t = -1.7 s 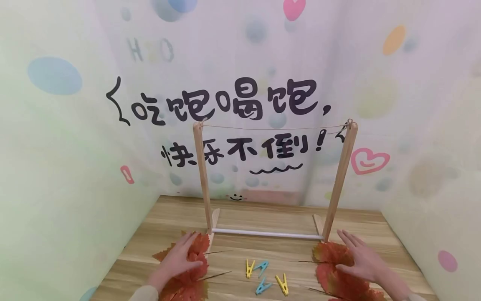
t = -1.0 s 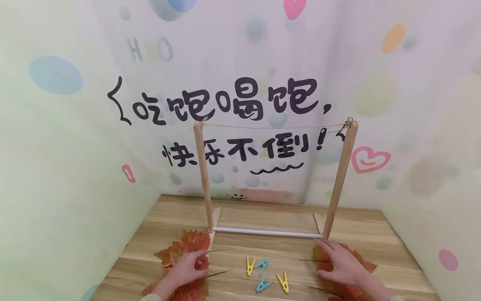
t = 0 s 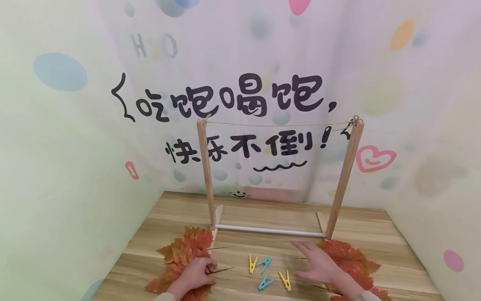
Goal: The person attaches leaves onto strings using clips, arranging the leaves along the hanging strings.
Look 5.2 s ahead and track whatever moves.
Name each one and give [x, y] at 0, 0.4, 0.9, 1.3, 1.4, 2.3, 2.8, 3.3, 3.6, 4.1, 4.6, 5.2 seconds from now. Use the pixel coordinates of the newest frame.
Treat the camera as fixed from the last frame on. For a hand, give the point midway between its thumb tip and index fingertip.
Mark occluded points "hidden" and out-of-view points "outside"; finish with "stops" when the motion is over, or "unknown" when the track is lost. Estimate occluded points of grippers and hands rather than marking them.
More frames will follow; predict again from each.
red-orange maple leaf: [180, 286] [179, 286] [187, 287] [190, 286] [190, 286] [195, 286] [199, 283] [204, 276] [211, 270] [217, 257] [221, 238] [223, 208]
blue clothespin: [265, 263] [265, 263] [265, 263] [265, 263] [265, 263] [265, 263] [265, 264] [267, 261] [269, 256] [271, 250] [272, 239] [269, 218]
left hand: [217, 275] [214, 273] [213, 269] [211, 262] [211, 262] [213, 260] [213, 256] [215, 246] [218, 240] [221, 227] [222, 211] [221, 182]
right hand: [291, 256] [281, 259] [271, 262] [265, 263] [263, 262] [258, 266] [258, 266] [262, 261] [264, 255] [267, 251] [269, 239] [269, 218]

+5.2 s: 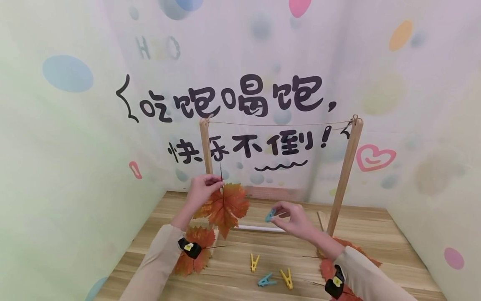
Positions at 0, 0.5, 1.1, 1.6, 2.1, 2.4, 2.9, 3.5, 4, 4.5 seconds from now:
red-orange maple leaf: [225, 207] [229, 184] [234, 173] [234, 172] [233, 172] [233, 171] stops
blue clothespin: [271, 216] [267, 194] [263, 171] [256, 148] [247, 128] [243, 122] [237, 119] stops
left hand: [223, 181] [226, 159] [229, 147] stops
right hand: [270, 216] [269, 193] [267, 169] [259, 144] [251, 124] [247, 118] [242, 115] [241, 114] stops

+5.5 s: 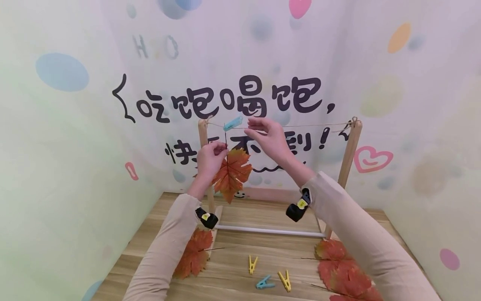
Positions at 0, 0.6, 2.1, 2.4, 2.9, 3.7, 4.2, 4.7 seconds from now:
left hand: [227, 148] [223, 153] [218, 215] [218, 226] [220, 240] [220, 249] [221, 246] [225, 239]
right hand: [246, 126] [268, 151] [298, 218] [297, 228] [292, 240] [288, 249] [285, 250] [273, 260]

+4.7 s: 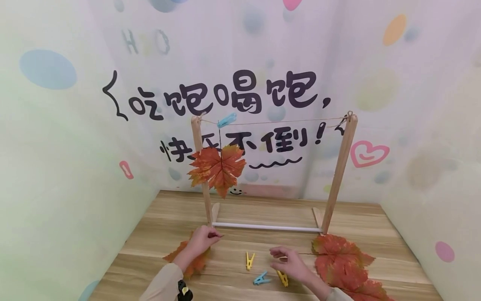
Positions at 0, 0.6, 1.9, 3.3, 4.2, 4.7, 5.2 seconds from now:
red-orange maple leaf: [189, 258] [208, 252] [222, 238] [237, 223] [246, 197] [250, 184] [250, 176]
blue clothespin: [262, 278] [261, 278] [262, 279] [277, 235] [285, 221] [286, 218] [285, 207]
left hand: [221, 236] [228, 228] [234, 216] [246, 197] [252, 169] [253, 152] [253, 142]
right hand: [269, 256] [259, 271] [264, 279] [280, 237] [288, 222] [289, 218] [288, 208]

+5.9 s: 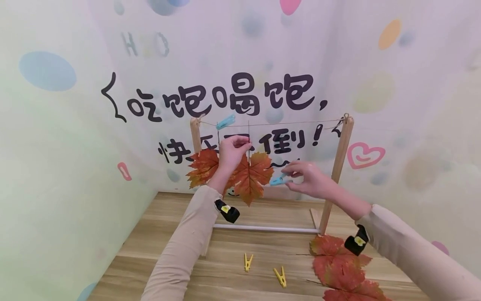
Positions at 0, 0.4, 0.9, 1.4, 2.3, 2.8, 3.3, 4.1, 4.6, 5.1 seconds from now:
blue clothespin: [278, 181] [272, 157] [265, 136] [262, 125] [258, 121] stops
left hand: [250, 142] [250, 142] [249, 142] [250, 141] [250, 141] [251, 140] [250, 141] [248, 142] [242, 148] [237, 156]
right hand: [282, 179] [278, 156] [272, 136] [269, 124] [262, 119] [259, 120] [257, 119] [272, 121] [280, 134] [293, 154]

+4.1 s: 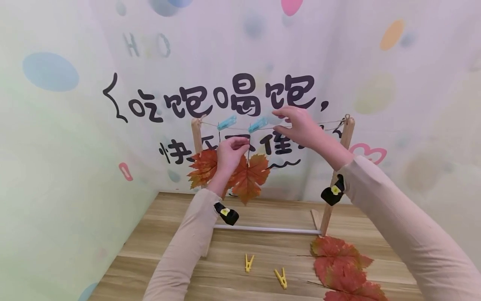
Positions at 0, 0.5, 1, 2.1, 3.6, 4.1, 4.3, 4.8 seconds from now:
red-orange maple leaf: [356, 293] [356, 293] [356, 293] [356, 293] [356, 293] [365, 291] stops
left hand: [249, 142] [243, 149] [238, 157] [240, 194] [248, 234] [253, 243] [257, 247] [268, 261]
right hand: [273, 121] [281, 135] [294, 155] [310, 203] [314, 275] [314, 285] stops

